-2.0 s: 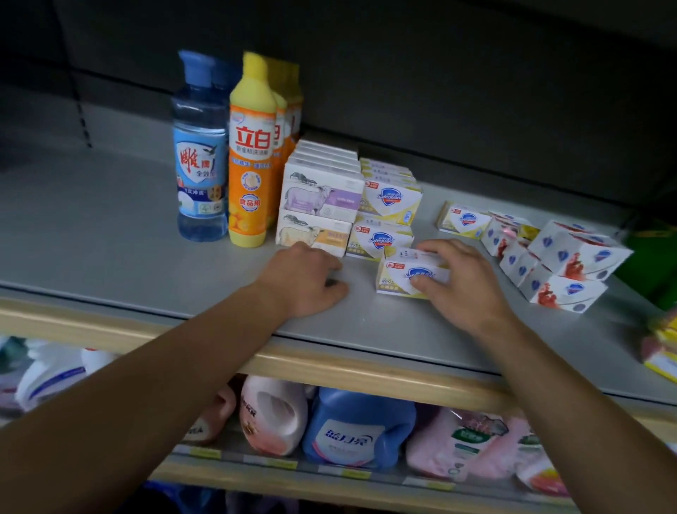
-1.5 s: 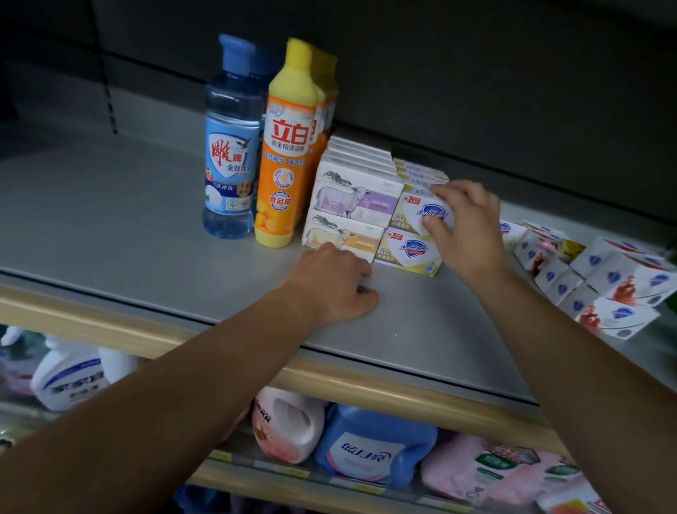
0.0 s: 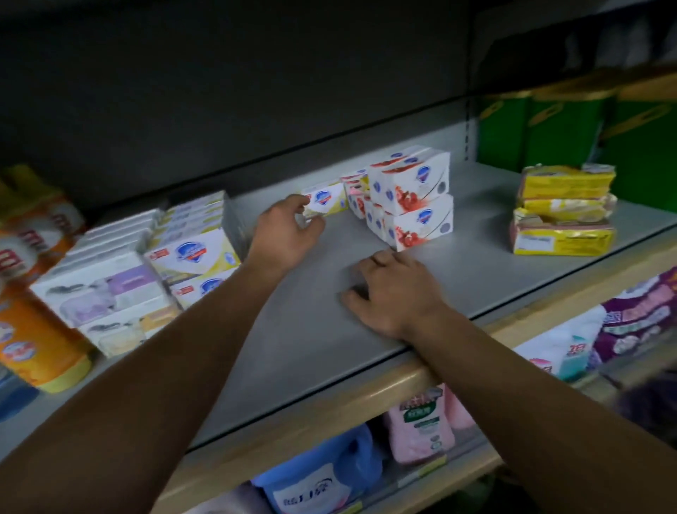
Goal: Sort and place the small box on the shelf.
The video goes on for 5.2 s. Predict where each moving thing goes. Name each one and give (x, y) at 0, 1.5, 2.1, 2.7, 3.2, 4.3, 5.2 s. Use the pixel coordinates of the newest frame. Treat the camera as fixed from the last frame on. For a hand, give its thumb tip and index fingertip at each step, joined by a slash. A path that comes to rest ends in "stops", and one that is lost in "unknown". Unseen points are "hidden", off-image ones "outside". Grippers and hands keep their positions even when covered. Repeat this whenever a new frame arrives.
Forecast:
white and yellow soap box: (324, 199) (209, 324) (185, 334) (190, 335) (192, 320) (201, 330) (184, 252)
left hand: (319, 219)/(310, 201) (208, 323)/(215, 309) (147, 334)/(177, 347) (147, 335)/(176, 353) (165, 339)/(148, 292) (175, 351)/(173, 315) (171, 371)/(171, 345)
right hand: (342, 288)/(359, 266) (249, 342)/(220, 270) (231, 291)/(240, 337) (241, 288)/(227, 327) (246, 295)/(231, 282) (219, 341)/(206, 298) (189, 243)/(172, 214)

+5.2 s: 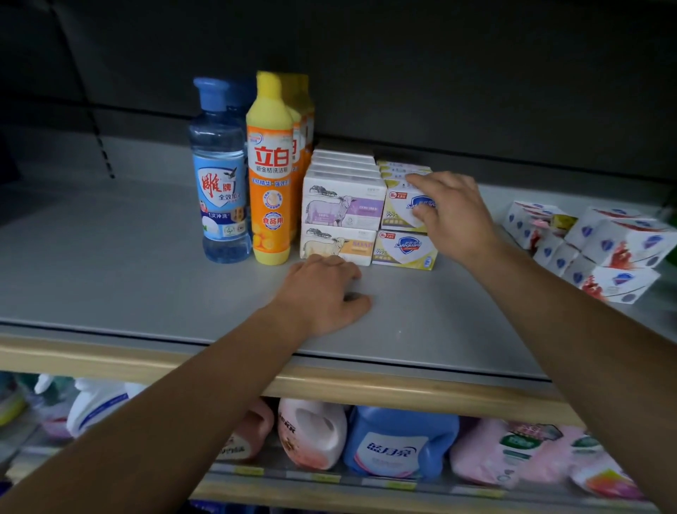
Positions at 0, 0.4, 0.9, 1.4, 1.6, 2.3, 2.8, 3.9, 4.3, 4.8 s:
white and red soap box: (634, 244) (634, 244) (634, 244) (634, 244) (634, 244) (649, 243) (559, 279) (497, 285) (503, 286) (500, 274)
left hand: (365, 296)/(357, 275) (366, 297)/(356, 277) (366, 297)/(356, 278) (444, 281)/(445, 259) (535, 268)/(530, 248) (625, 253)/(636, 213) (537, 280)/(536, 252) (482, 275)/(484, 249) (483, 288)/(493, 269) (440, 300)/(436, 278)
right hand: (419, 202)/(414, 172) (413, 208)/(410, 179) (415, 217)/(425, 172) (560, 315)/(569, 293) (616, 342)/(626, 340) (626, 338)/(624, 327) (590, 333)/(631, 276) (535, 287)/(543, 259) (517, 307)/(523, 268) (516, 277)/(517, 243)

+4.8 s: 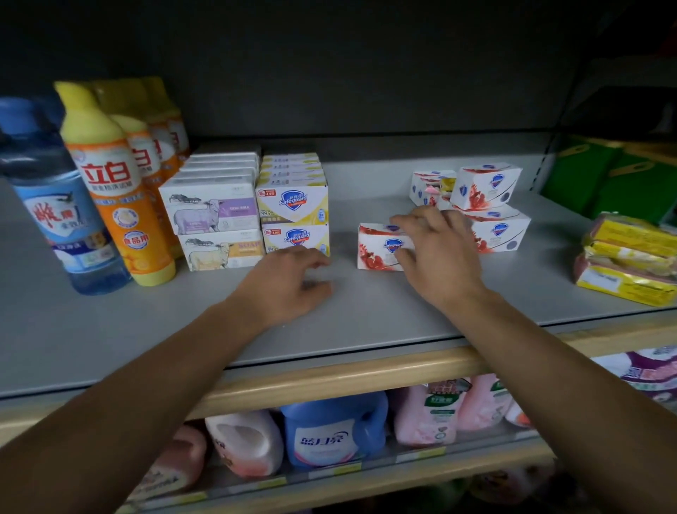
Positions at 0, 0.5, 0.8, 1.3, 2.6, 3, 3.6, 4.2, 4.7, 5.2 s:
white and red soap box: (386, 247) (354, 213) (340, 196) (338, 192) (345, 189) stops
white and red soap box: (498, 231) (498, 231) (498, 231) (498, 231) (498, 231) (491, 239) (371, 264) (362, 257) (375, 235) (369, 258)
left hand: (328, 285)/(326, 263) (317, 286)/(309, 270) (320, 284)/(310, 270) (321, 283)/(311, 269) (478, 232)/(472, 204) (478, 244)/(474, 218) (344, 258)/(352, 252) (326, 232)/(334, 236) (336, 235)/(343, 227) (348, 249)/(345, 236)
right hand: (400, 247)/(396, 214) (369, 214)/(358, 188) (354, 194)/(345, 176) (343, 196)/(338, 173) (483, 281)/(496, 272) (491, 281)/(497, 271) (451, 279)/(463, 244) (383, 262)/(385, 230) (404, 235)/(391, 238) (393, 262)/(399, 224)

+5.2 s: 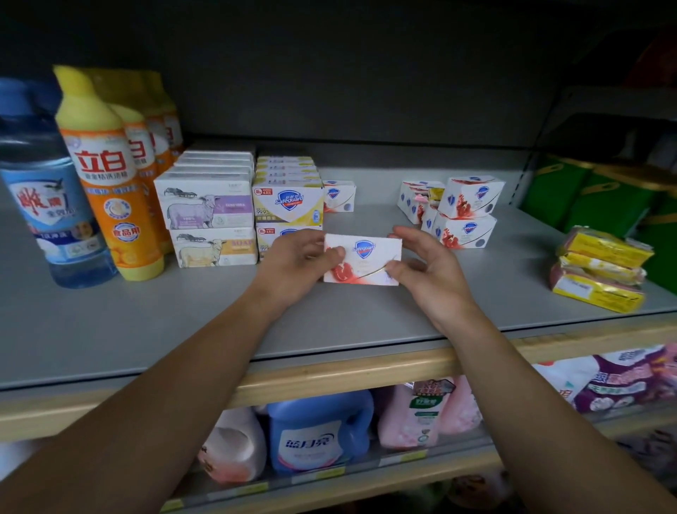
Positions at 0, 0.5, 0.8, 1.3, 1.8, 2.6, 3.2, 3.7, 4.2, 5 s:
white and red soap box: (362, 260) (361, 257) (370, 249) (376, 254) (346, 218) (338, 203) stops
white and red soap box: (472, 197) (472, 197) (472, 197) (472, 197) (472, 197) (472, 197) (472, 197) (472, 197) (456, 213) (343, 262)
left hand: (343, 250)/(340, 237) (339, 246)/(336, 221) (345, 259)/(345, 236) (332, 271)/(332, 256) (335, 285)/(323, 269) (333, 285)/(323, 267) (379, 256)/(376, 238) (468, 199)/(446, 177) (449, 209)/(441, 201) (311, 226)/(323, 254)
right hand: (386, 265)/(393, 227) (388, 257)/(389, 237) (383, 267)/(392, 238) (390, 260)/(393, 228) (360, 221)/(359, 193) (347, 213)/(353, 185) (482, 286)/(491, 280) (484, 283)/(490, 277) (485, 284)/(490, 276) (357, 271)/(365, 247)

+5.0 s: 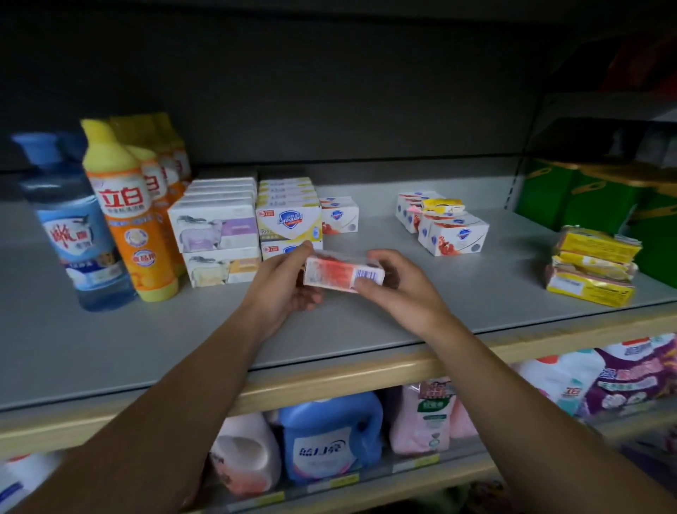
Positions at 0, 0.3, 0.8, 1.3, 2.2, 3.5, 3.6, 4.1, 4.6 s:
white and red soap box: (343, 273) (354, 266) (350, 272) (358, 272) (363, 277) (339, 225) (338, 224) (344, 224) (344, 224)
left hand: (310, 242)/(323, 267) (315, 235)/(322, 274) (326, 256)/(331, 255) (327, 269)/(331, 258) (326, 275)/(326, 263) (312, 292)/(309, 282) (312, 292)/(310, 282) (321, 292)/(319, 270) (425, 251)/(421, 233)
right hand: (356, 281)/(362, 258) (386, 245)/(375, 279) (370, 279)/(371, 244) (373, 273)/(376, 258) (385, 267)/(394, 241) (341, 225)/(337, 205) (342, 228)/(341, 204) (442, 279)/(448, 259) (476, 285)/(486, 276)

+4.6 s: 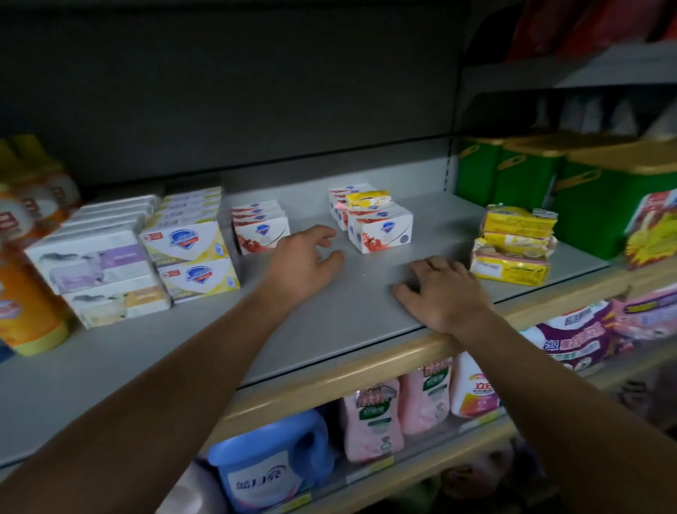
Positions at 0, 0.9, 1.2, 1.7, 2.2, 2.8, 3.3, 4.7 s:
white and red soap box: (384, 230) (334, 263) (256, 295) (262, 284) (263, 279) (257, 287) (278, 288) (264, 241)
left hand: (338, 253)/(335, 233) (310, 261)/(311, 243) (225, 283)/(232, 281) (209, 258)/(232, 300) (232, 293)/(228, 266) (228, 297)/(224, 283) (245, 297)/(240, 277) (241, 314)/(237, 310)
right hand: (397, 282)/(412, 268) (397, 283)/(411, 260) (282, 319)/(280, 250) (287, 257)/(280, 296) (280, 289)/(292, 248) (281, 308)/(270, 264) (300, 278)/(299, 255) (269, 239)/(266, 214)

